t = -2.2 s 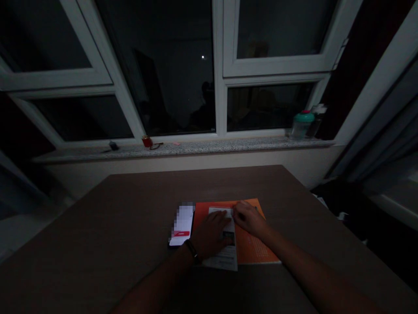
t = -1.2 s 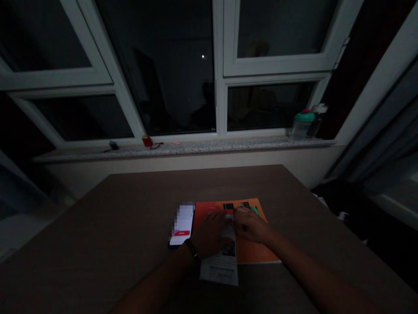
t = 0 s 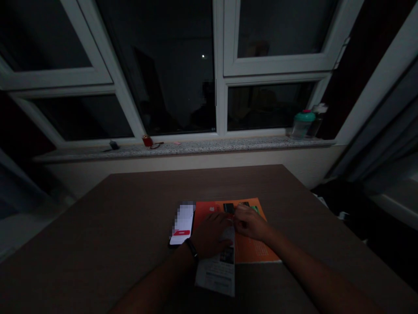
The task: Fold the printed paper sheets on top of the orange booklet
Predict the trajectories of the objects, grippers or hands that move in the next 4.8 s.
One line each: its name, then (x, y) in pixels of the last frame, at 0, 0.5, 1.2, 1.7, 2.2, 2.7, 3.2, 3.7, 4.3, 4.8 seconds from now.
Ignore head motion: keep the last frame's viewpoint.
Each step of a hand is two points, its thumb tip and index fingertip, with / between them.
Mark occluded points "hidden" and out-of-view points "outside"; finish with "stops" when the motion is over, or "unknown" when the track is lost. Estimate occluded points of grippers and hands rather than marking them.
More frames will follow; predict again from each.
white printed paper sheet: (219, 259) (219, 259) (235, 230) (235, 225) (239, 232) (236, 228) (230, 222) (235, 235) (231, 225) (228, 226)
left hand: (230, 245)/(234, 225) (231, 243)/(234, 227) (229, 237)/(231, 219) (233, 242)/(236, 225) (234, 247)/(239, 227) (231, 244)/(232, 220) (224, 228)/(225, 219) (228, 232)/(227, 219) (228, 238)/(234, 232) (229, 240)/(233, 228)
right hand: (237, 223)/(240, 228) (239, 210)/(239, 213) (239, 222)/(237, 222) (240, 218)/(237, 218) (237, 221)/(235, 220) (244, 212)/(242, 213) (238, 231)/(235, 223) (239, 220)/(238, 219) (245, 207)/(243, 206) (249, 205)/(247, 197)

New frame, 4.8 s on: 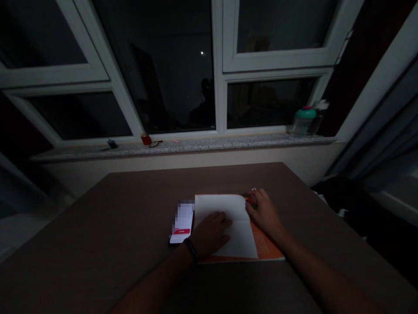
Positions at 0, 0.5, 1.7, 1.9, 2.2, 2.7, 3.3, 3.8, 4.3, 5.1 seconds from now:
white printed paper sheet: (228, 224) (228, 222) (226, 217) (226, 211) (226, 211) (229, 217) (228, 217) (230, 226) (227, 223) (227, 220)
left hand: (229, 238)/(234, 226) (228, 235)/(231, 220) (229, 230)/(230, 223) (230, 235)/(231, 221) (228, 236)/(232, 220) (230, 238)/(232, 225) (230, 229)/(233, 221) (225, 219)/(227, 217) (224, 218)/(223, 223) (216, 209)/(219, 205)
right hand: (249, 203)/(247, 195) (249, 207)/(245, 202) (246, 202)/(243, 201) (246, 201)/(243, 200) (244, 203)/(241, 203) (247, 203)/(243, 196) (248, 214)/(240, 213) (241, 218)/(236, 224) (241, 213)/(238, 213) (245, 209)/(241, 207)

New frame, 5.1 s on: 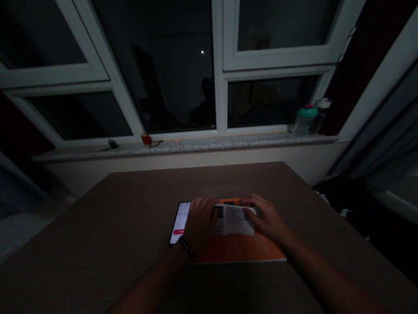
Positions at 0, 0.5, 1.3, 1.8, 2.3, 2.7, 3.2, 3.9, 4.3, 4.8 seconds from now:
left hand: (216, 209)/(219, 205) (217, 208)/(219, 211) (221, 216)/(223, 216) (227, 225)/(232, 220) (228, 226)/(233, 221) (228, 222)/(231, 221) (228, 223)/(230, 224) stops
right hand: (246, 209)/(242, 207) (245, 211)/(245, 214) (239, 219)/(235, 216) (236, 225)/(234, 222) (236, 223)/(235, 222) (234, 224)/(232, 216) (236, 224)/(233, 221) (237, 226)/(234, 224) stops

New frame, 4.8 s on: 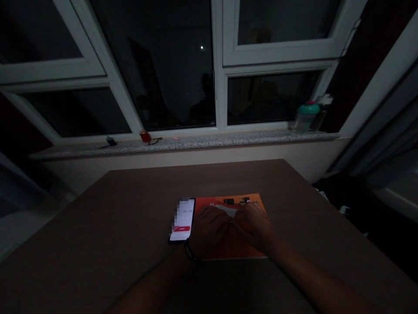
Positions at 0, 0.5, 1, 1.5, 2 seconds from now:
white printed paper sheet: (229, 211) (230, 215) (235, 228) stops
left hand: (229, 222)/(231, 222) (227, 217)/(228, 216) (224, 212)/(226, 214) (224, 215)/(227, 213) (222, 214)/(224, 213)
right hand: (236, 223)/(235, 222) (237, 216)/(237, 218) (238, 206)/(238, 207) (238, 205)/(240, 210) (239, 207)/(240, 211)

